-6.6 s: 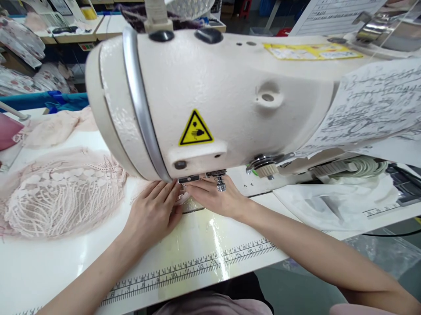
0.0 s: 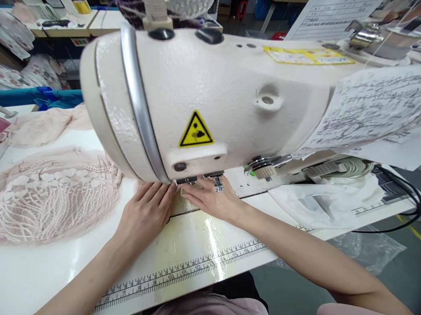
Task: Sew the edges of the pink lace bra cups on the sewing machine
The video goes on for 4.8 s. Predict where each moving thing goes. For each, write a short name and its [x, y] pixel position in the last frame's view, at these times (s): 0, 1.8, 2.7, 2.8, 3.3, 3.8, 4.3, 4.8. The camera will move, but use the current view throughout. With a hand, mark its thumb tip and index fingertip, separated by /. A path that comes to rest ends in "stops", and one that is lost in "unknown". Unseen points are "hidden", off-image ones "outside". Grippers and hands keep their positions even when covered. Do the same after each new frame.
pink lace bra cup: [161, 186] [154, 177] [152, 178] [152, 178] hidden hidden hidden hidden
pink lace bra cup: [54, 198] [54, 198] [181, 239] [181, 237] [176, 234] [166, 227] [169, 229] [168, 223]
left hand: [171, 199]/[177, 184] [139, 156]/[151, 142] [191, 249]/[195, 234] [187, 239]/[190, 214] [181, 216]/[187, 193] [176, 204]/[185, 184] [177, 205]/[186, 185] [177, 200]/[184, 182]

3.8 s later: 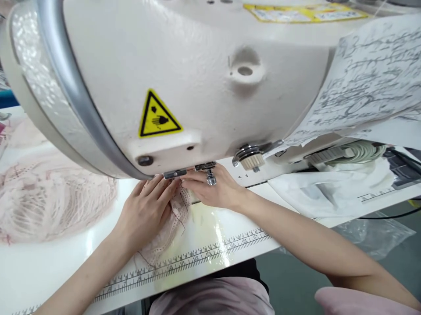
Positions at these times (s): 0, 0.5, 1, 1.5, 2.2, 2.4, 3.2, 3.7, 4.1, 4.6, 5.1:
pink lace bra cup: [166, 220] [168, 222] [167, 217] [166, 215] [166, 211] [165, 209] [160, 194] [167, 198] [165, 196] [162, 200] [161, 198]
left hand: [170, 199]/[180, 179] [172, 200]/[180, 179] [172, 195]/[179, 176] [171, 195]/[179, 175] [170, 194]/[180, 173] [166, 214]/[180, 199] [157, 237]/[155, 213] [155, 200]/[165, 206] [168, 199]/[180, 181] [151, 200]/[174, 181] [155, 195]/[171, 178]
right hand: [194, 180]/[184, 185] [194, 180]/[185, 186] [197, 177]/[187, 182] [195, 177]/[186, 182] [194, 178]/[185, 181] [194, 179]/[184, 184] [187, 198]/[184, 199] [191, 187]/[188, 194] unknown

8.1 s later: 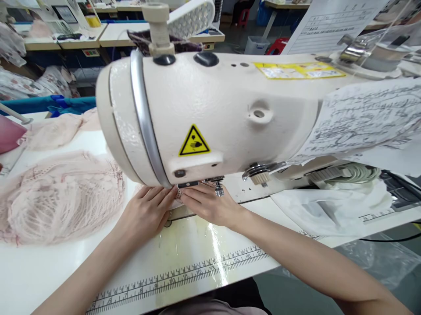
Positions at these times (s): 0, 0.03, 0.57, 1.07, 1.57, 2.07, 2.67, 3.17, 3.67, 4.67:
pink lace bra cup: [172, 198] [172, 198] [176, 198] [178, 196] [174, 193] [171, 193] [169, 198] [165, 199] [168, 208] [170, 208]
left hand: [170, 203]/[178, 191] [170, 204]/[178, 191] [174, 207]/[179, 190] [176, 206]/[182, 188] [173, 203]/[184, 190] [168, 201]/[179, 192] [166, 206]/[169, 212] [172, 214]/[170, 222] [178, 218]/[185, 189] [172, 212]/[183, 189]
right hand: [188, 195]/[185, 198] [188, 195]/[185, 197] [194, 193]/[187, 191] [200, 191]/[186, 186] unknown

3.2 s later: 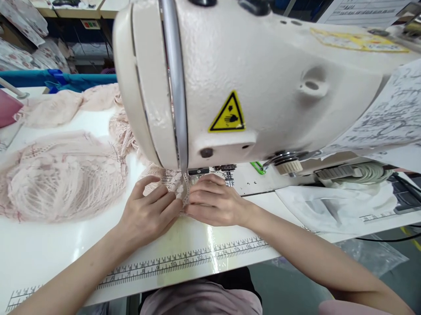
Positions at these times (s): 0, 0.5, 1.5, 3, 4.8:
pink lace bra cup: [171, 186] [173, 195] [175, 195] [181, 190] [172, 177]
left hand: [178, 201]/[175, 208] [182, 206]/[191, 177] [176, 199]/[189, 177] [183, 195]/[191, 180] [174, 187]/[184, 176]
right hand: [190, 205]/[190, 210] [189, 207]/[187, 208] [186, 205]/[189, 207] [203, 178]/[197, 182] [210, 177]/[196, 178]

